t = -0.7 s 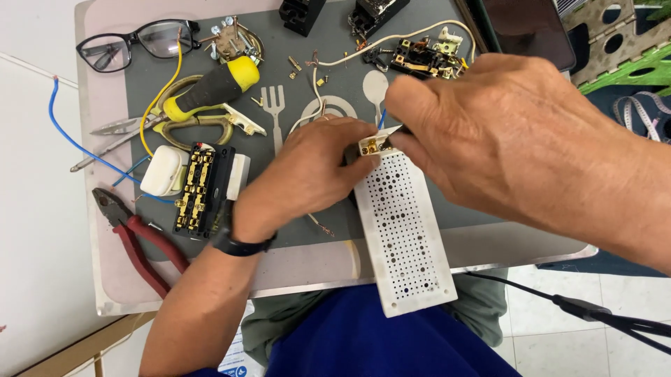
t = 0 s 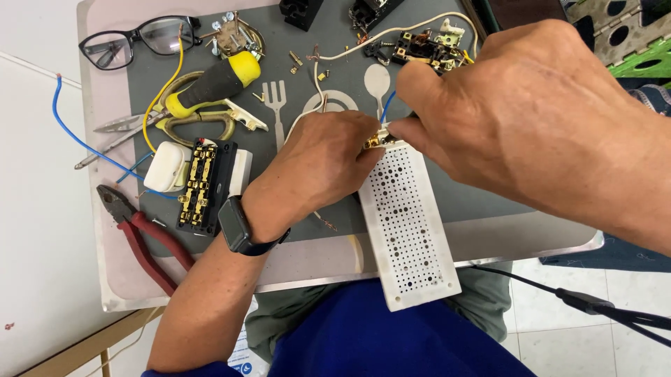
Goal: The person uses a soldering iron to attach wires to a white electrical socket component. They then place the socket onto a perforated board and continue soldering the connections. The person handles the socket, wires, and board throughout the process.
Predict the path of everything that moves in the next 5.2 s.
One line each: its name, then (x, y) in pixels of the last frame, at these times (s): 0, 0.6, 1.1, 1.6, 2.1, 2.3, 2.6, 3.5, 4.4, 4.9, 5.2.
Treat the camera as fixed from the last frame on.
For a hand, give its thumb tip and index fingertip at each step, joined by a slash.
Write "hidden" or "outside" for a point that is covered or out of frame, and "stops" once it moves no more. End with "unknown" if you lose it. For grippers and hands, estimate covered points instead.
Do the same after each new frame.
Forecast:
black screwdriver with blue cap: (406, 117) (406, 113) (411, 111) (418, 111) (413, 106) (410, 106) (411, 108) (408, 114) (406, 105) stops
right hand: (395, 125)/(457, 104) (396, 122)/(426, 96) (404, 116)/(436, 92) (393, 121)/(452, 97) (392, 118)/(447, 89) (407, 108)/(436, 85) (396, 119)/(446, 92) (397, 128)/(432, 97) (394, 124)/(425, 84) (391, 122)/(427, 83) (391, 121)/(426, 79)

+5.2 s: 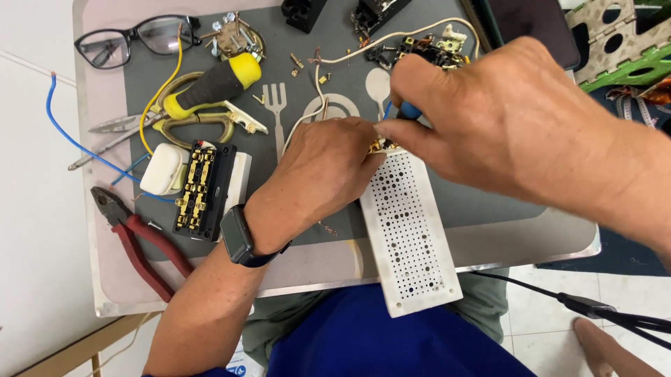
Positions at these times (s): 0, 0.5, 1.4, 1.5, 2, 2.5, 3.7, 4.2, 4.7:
white perforated board: (409, 230) (388, 199) (379, 166) (378, 166) (355, 158) (371, 163) (405, 219) (401, 221) (401, 215)
white socket with brass terminals and wires: (382, 145) (371, 126) (348, 107) (349, 110) (326, 79) (345, 79) (385, 138) stops
black screwdriver with blue cap: (407, 113) (573, 212) (474, 194) stops
left hand: (378, 154)/(359, 154) (368, 140)/(371, 115) (316, 124)/(328, 85) (317, 125)/(328, 87) (295, 107)/(304, 52) (323, 108)/(328, 58) (362, 152)/(372, 145) (360, 153)/(364, 151) (368, 154)/(369, 138)
right hand: (389, 130)/(424, 89) (532, 186)/(558, 203) unknown

